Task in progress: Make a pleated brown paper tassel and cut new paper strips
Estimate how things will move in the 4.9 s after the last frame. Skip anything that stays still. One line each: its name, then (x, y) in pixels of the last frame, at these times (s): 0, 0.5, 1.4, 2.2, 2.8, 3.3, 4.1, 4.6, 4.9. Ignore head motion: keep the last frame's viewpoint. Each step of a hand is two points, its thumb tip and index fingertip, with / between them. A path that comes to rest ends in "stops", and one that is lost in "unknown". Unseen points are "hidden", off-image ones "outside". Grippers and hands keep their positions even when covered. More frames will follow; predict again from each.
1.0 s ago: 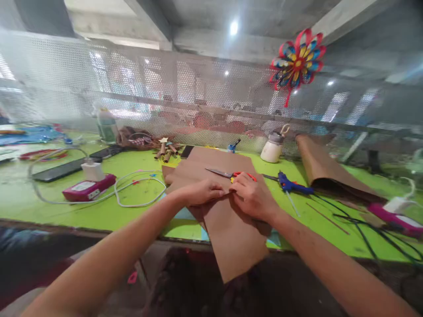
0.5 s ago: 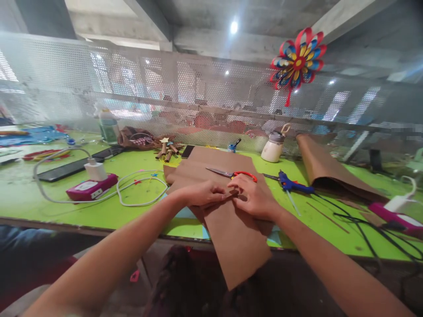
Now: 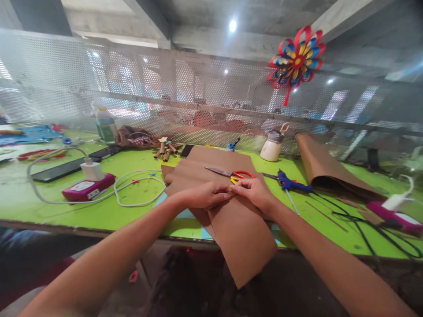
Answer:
brown paper strip with pleated end: (242, 236) (242, 234) (248, 231) (249, 225) (245, 220) (250, 216) (224, 240) (228, 238) (230, 238)
left hand: (231, 198)/(234, 198) (230, 202)/(232, 202) (230, 201)/(230, 203) (229, 194)/(217, 200) (228, 190)/(216, 198) (228, 192)/(228, 197) (227, 202)/(227, 203) (223, 206)/(220, 207) (220, 207)/(219, 208)
right hand: (231, 188)/(235, 195) (232, 187)/(237, 195) (237, 188)/(244, 191) (242, 180)/(244, 184) (242, 178)/(240, 183) (239, 194)/(229, 183) (228, 205)/(227, 208) (232, 206)/(230, 208) (236, 207)/(233, 209)

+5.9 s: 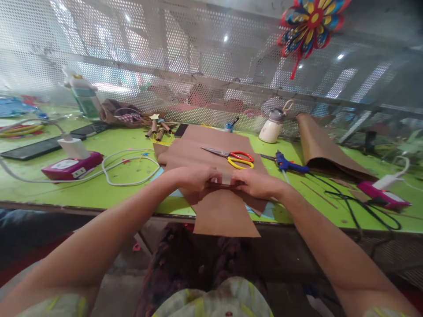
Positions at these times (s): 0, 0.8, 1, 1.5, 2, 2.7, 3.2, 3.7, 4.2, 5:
brown paper strip with pleated end: (224, 211) (224, 213) (225, 218) (218, 199) (224, 203) (228, 200) (228, 199) (230, 197) (230, 198) (227, 201)
left hand: (211, 192)/(215, 189) (216, 191)/(215, 192) (217, 188)/(215, 190) (215, 166)/(210, 178) (223, 168)/(217, 178) (223, 170)/(219, 177) (222, 172)/(220, 176) (223, 174)/(219, 180) (218, 174)/(220, 177) (217, 170)/(209, 178)
right hand: (237, 188)/(234, 190) (237, 190)/(237, 193) (237, 191)/(238, 193) (228, 166)/(228, 172) (227, 168)/(225, 166) (228, 166)/(229, 172) (228, 168)/(228, 172) (227, 172)/(224, 175) (230, 169)/(232, 176) (239, 169)/(238, 175)

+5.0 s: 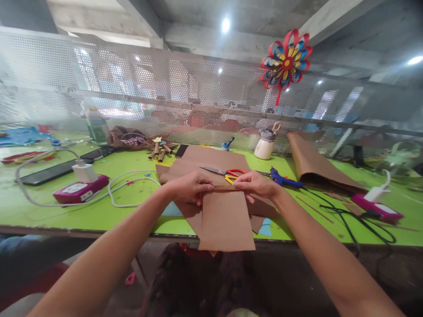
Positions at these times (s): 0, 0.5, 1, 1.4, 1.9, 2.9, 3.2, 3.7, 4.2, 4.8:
brown paper strip with pleated end: (226, 218) (231, 221) (216, 210) (219, 230) (222, 230) (225, 227) (224, 228) (225, 229) (228, 217) (224, 215)
left hand: (216, 188)/(209, 196) (218, 189)/(216, 195) (214, 172)/(218, 181) (220, 197)/(220, 200) (218, 201)/(219, 202) (205, 204)/(210, 204) (209, 206)/(211, 204) (209, 207)/(212, 205) (219, 188)/(219, 196) (222, 188)/(216, 194)
right hand: (236, 186)/(236, 192) (231, 193)/(222, 181) (233, 186)/(230, 186) (226, 199)/(225, 201) (225, 201)/(224, 202) (233, 202)/(232, 204) (236, 203)/(234, 205) (238, 205)/(237, 208) (231, 187)/(226, 191) (223, 186)/(226, 191)

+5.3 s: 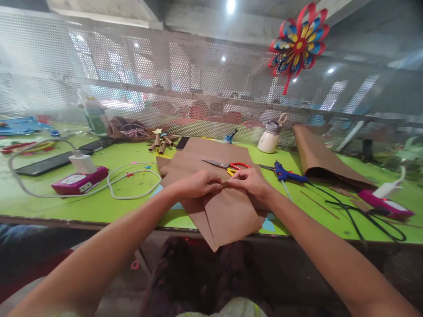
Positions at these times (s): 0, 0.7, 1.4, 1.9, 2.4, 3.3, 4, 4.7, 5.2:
brown paper strip with pleated end: (233, 213) (234, 207) (232, 200) (244, 208) (221, 189) (223, 217) (223, 204) (225, 214) (225, 217)
left hand: (223, 188)/(224, 190) (222, 185)/(215, 192) (218, 180)/(209, 188) (220, 183)/(216, 191) (223, 186)/(224, 190) (218, 193)/(217, 195) (209, 196)/(216, 198) (220, 199)/(222, 198) (222, 187)/(218, 195)
right hand: (227, 183)/(231, 185) (230, 179)/(232, 180) (235, 171)/(230, 172) (239, 176)/(230, 168) (234, 184)/(228, 180) (229, 195)/(228, 196) (234, 196)/(230, 199) (240, 200)/(239, 203) (239, 189)/(231, 194)

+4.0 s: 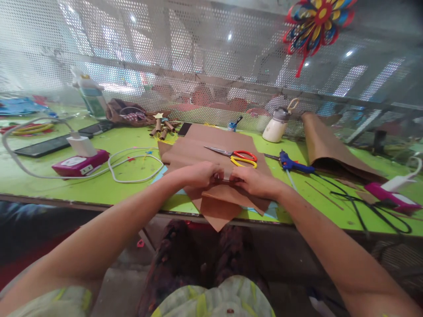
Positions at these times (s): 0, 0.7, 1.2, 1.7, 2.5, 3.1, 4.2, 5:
brown paper strip with pleated end: (225, 191) (226, 200) (227, 203) (229, 190) (231, 193) (228, 193) (223, 180) (220, 199)
left hand: (211, 183)/(218, 185) (222, 186)/(223, 185) (225, 173)/(220, 182) (226, 167)/(225, 176) (228, 172)/(223, 180) (225, 171)/(214, 178) unknown
right hand: (235, 183)/(232, 186) (242, 187)/(241, 190) (241, 177)/(234, 181) (234, 165)/(227, 154) (230, 166)/(232, 171) (231, 168)/(232, 172) (240, 167)/(230, 166) (232, 181)/(226, 180)

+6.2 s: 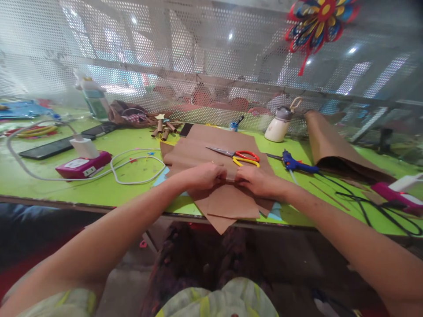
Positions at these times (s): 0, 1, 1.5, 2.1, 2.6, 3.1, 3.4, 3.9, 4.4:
brown paper strip with pleated end: (231, 199) (231, 200) (226, 198) (224, 189) (227, 192) (231, 195) (233, 193) (231, 197) (229, 197)
left hand: (220, 182)/(220, 185) (220, 184)/(224, 186) (226, 172)/(222, 181) (228, 168)/(227, 174) (229, 173)/(220, 179) (229, 176)/(221, 182) (224, 173)/(212, 180) (226, 177)/(215, 183) (230, 177)/(222, 181)
right hand: (238, 183)/(237, 186) (247, 187)/(243, 189) (241, 176)/(238, 181) (236, 164)/(234, 170) (236, 166)/(241, 174) (235, 171)/(235, 177) (238, 168)/(239, 175) (233, 178)/(232, 181) (233, 176)/(238, 184)

